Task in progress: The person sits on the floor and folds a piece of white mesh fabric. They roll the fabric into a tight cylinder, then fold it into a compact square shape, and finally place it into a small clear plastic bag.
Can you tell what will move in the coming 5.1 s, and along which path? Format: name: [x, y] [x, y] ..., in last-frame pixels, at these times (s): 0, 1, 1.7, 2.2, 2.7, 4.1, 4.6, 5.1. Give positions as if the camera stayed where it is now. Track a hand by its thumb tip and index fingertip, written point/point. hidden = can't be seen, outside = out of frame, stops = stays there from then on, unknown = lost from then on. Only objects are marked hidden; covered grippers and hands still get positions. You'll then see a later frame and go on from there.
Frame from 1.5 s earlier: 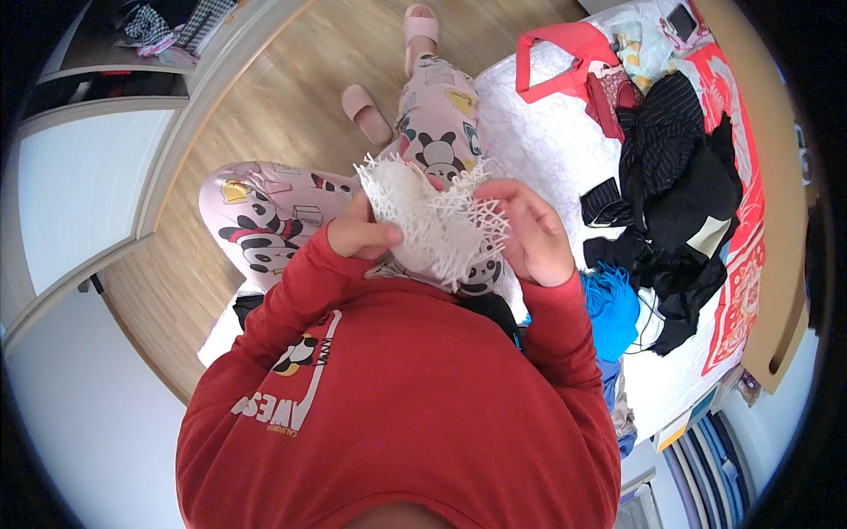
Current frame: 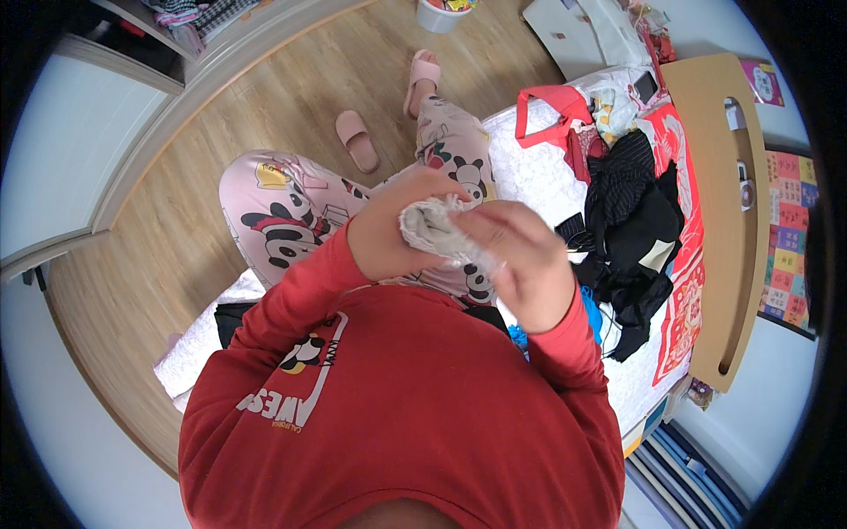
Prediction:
white sheer mesh garment with lace trim: [439, 227] [462, 226] [455, 227] [490, 231] [485, 221] hidden hidden hidden
left hand: [448, 252]/[458, 186] [451, 234]/[460, 205] [444, 219]/[459, 212] [474, 239]/[466, 196] [464, 201]/[483, 187] unknown
right hand: [484, 252]/[469, 222] [491, 221]/[488, 197] [501, 279]/[485, 262] [509, 248]/[512, 227] [549, 222]/[533, 206] unknown

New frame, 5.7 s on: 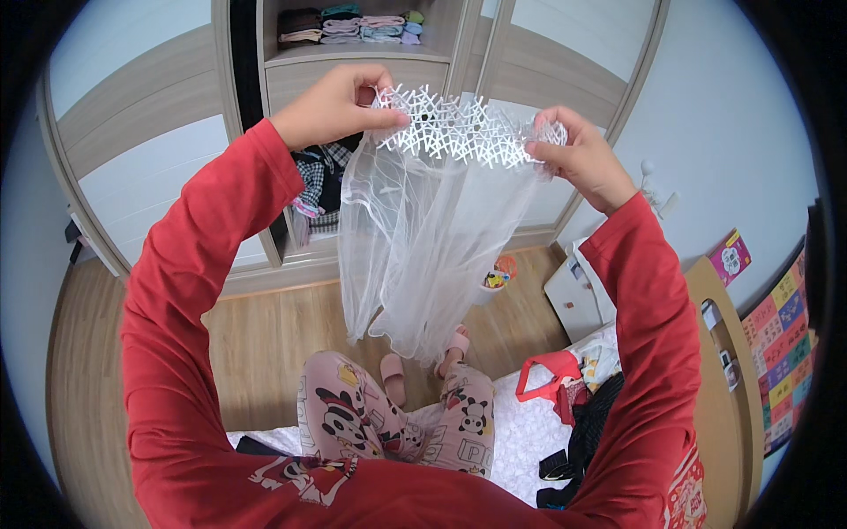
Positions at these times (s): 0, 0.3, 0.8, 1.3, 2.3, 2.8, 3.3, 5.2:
white sheer mesh garment with lace trim: [430, 212] [434, 210] [436, 223] [443, 255] [443, 268] [447, 272] [441, 288] [476, 299]
left hand: [389, 120]/[386, 103] [390, 107]/[394, 78] [412, 130]/[418, 106] [395, 141]/[426, 115] [379, 184]/[394, 193] [404, 166]/[434, 153] [416, 234]/[418, 215] [462, 274]/[491, 199]
right hand: [532, 147]/[530, 131] [535, 138]/[530, 120] [534, 139]/[524, 124] [522, 200]/[507, 163] [522, 229]/[536, 219] [533, 238]/[541, 222] [528, 248]/[528, 233] [538, 219]/[526, 198]

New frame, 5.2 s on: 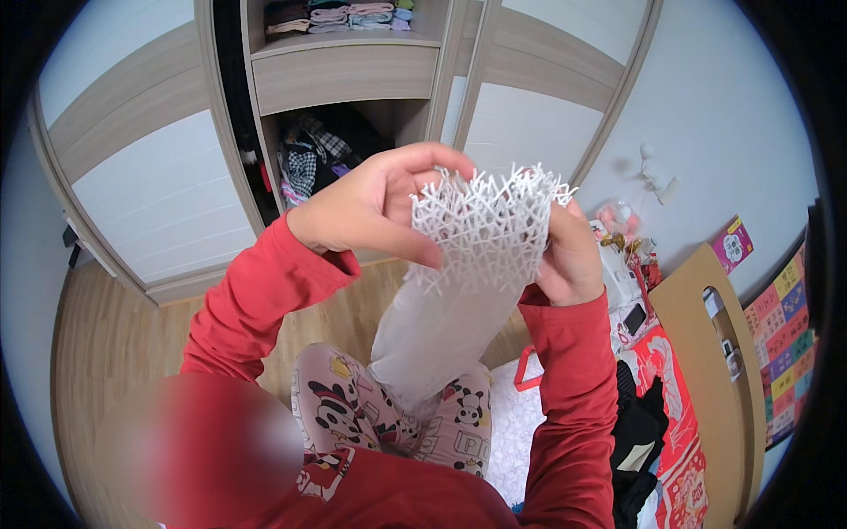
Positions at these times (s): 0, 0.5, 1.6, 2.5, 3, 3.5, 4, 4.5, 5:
white sheer mesh garment with lace trim: [457, 291] [464, 286] [430, 306] [434, 271] [435, 254] [417, 226] [407, 222] [432, 253] [435, 251]
left hand: [437, 264]/[469, 181] [428, 205]/[430, 175] [442, 183]/[450, 176] [443, 184]/[447, 149] [453, 165]/[455, 149] [408, 111]/[429, 116] [381, 108]/[422, 113] [413, 152]/[425, 137] [446, 152]/[449, 138]
right hand: [525, 203]/[510, 179] [540, 191]/[515, 184] [476, 259]/[444, 232] [488, 180]/[485, 159] [487, 165]/[491, 155] [427, 259]/[432, 263] [443, 272]/[442, 256] [492, 236]/[495, 236] [464, 240]/[472, 233]

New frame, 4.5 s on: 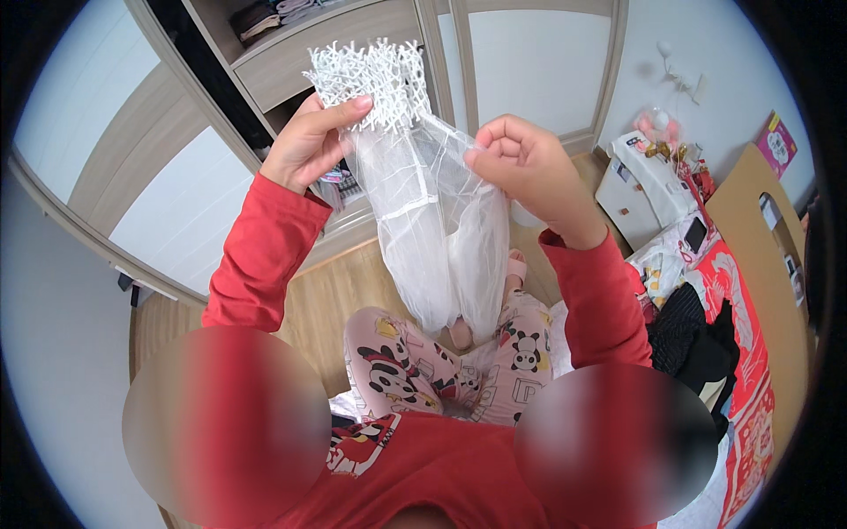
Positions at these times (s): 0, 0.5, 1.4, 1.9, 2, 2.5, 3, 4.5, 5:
white sheer mesh garment with lace trim: [417, 192] [420, 188] [396, 175] [424, 182] [419, 172] [504, 153] [616, 127] [533, 359] [527, 364]
left hand: [364, 96]/[379, 78] [391, 83]/[398, 70] outside outside outside outside outside [524, 422]/[518, 425] [477, 373]/[477, 368]
right hand: [478, 157]/[484, 156] [453, 169]/[462, 160] [439, 264]/[438, 258] [498, 260]/[504, 262] [538, 243]/[541, 245] [694, 206]/[695, 200] [758, 235]/[758, 233] [586, 286]/[587, 284] [581, 353]/[573, 343]

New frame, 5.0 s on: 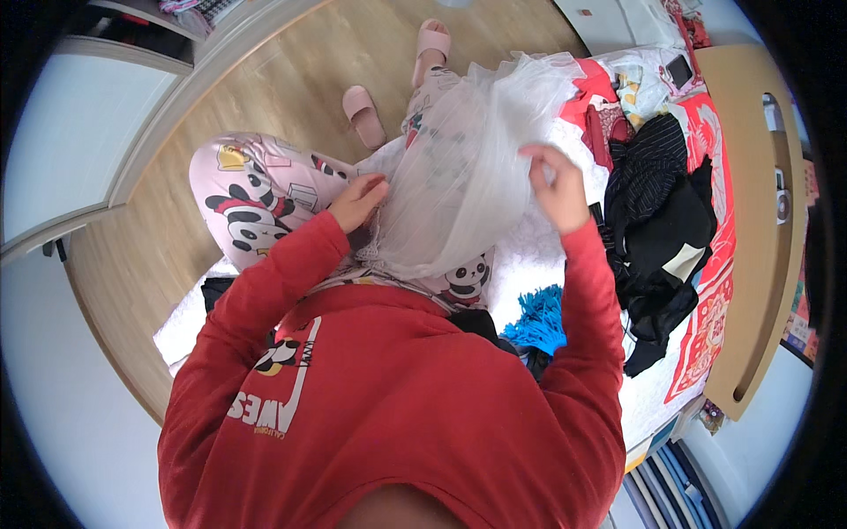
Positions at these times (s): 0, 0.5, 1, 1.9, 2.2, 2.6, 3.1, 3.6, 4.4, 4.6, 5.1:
white sheer mesh garment with lace trim: [457, 172] [446, 177] [445, 182] [452, 181] [460, 172] [480, 166] [577, 257] [576, 122] [331, 206] [343, 204] [330, 190]
left hand: [385, 186]/[386, 177] [383, 221]/[386, 212] [385, 214]/[398, 213] [380, 214]/[394, 227] [387, 209]/[403, 224] [430, 135]/[468, 104] [480, 140]/[512, 141] outside [225, 274]/[232, 258] [225, 274]/[233, 258] [212, 250]/[216, 246]
right hand: [537, 163]/[526, 147] [497, 240]/[485, 214] [476, 281]/[474, 236] [414, 292]/[412, 246] [410, 268]/[408, 228] [479, 264]/[473, 245] [718, 307]/[700, 284] [743, 368]/[717, 356] [561, 232]/[539, 223] [534, 251]/[523, 227] [475, 220]/[468, 203]

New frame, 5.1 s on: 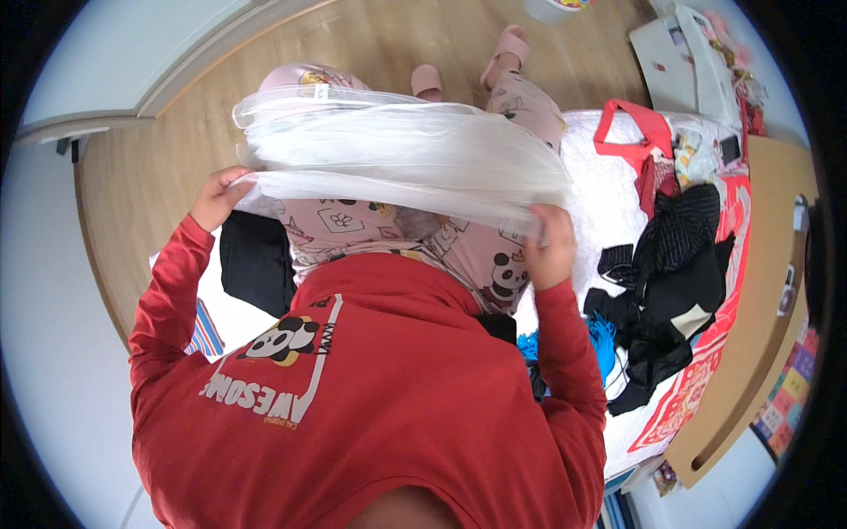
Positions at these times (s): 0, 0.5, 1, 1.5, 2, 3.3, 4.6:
white sheer mesh garment with lace trim: [404, 156] [384, 144] [382, 183] [383, 164] [378, 166] [433, 185] [444, 182]
left hand: [251, 183]/[256, 179] [255, 127]/[257, 120] [263, 179]/[265, 173] [261, 128]/[258, 127] [247, 198]/[276, 216] [512, 239]/[557, 196] [534, 232]/[547, 201]
right hand: [533, 228]/[533, 209] [568, 168]/[567, 161] [565, 184]/[564, 178] [567, 167]/[569, 170] [567, 171]/[569, 170] [569, 233]/[582, 213] [544, 220]/[566, 204]

